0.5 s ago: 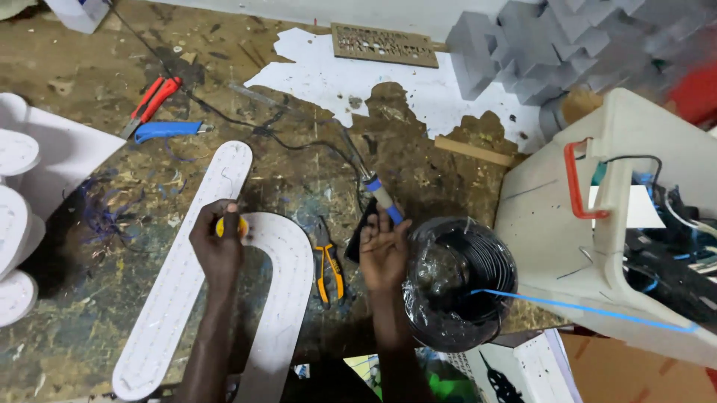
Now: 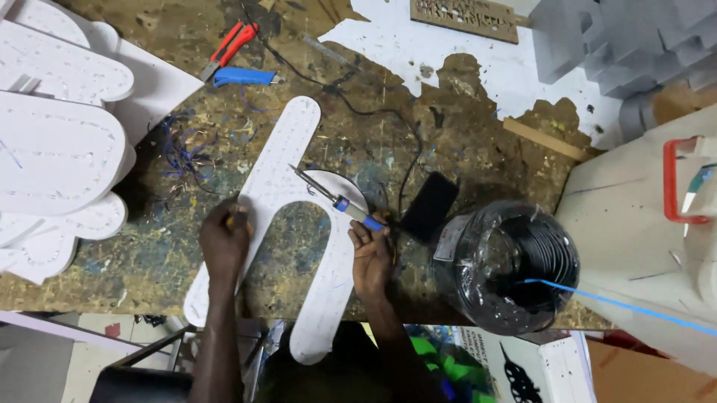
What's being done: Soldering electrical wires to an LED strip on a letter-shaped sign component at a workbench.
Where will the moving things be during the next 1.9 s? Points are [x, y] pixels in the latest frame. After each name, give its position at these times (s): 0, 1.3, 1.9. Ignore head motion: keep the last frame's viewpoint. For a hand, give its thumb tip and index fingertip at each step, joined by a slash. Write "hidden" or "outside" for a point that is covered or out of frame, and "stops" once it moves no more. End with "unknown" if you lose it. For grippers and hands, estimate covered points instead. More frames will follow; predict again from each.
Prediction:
blue and grey soldering iron: [341, 204] [384, 189] [297, 189]
white letter h sign with LED strip: [280, 188] [264, 215] [266, 210]
left hand: [241, 209]/[241, 204] [240, 224]/[240, 224] [247, 228]/[256, 227]
right hand: [384, 232]/[380, 222] [416, 223]/[397, 216] [290, 230]/[286, 230]

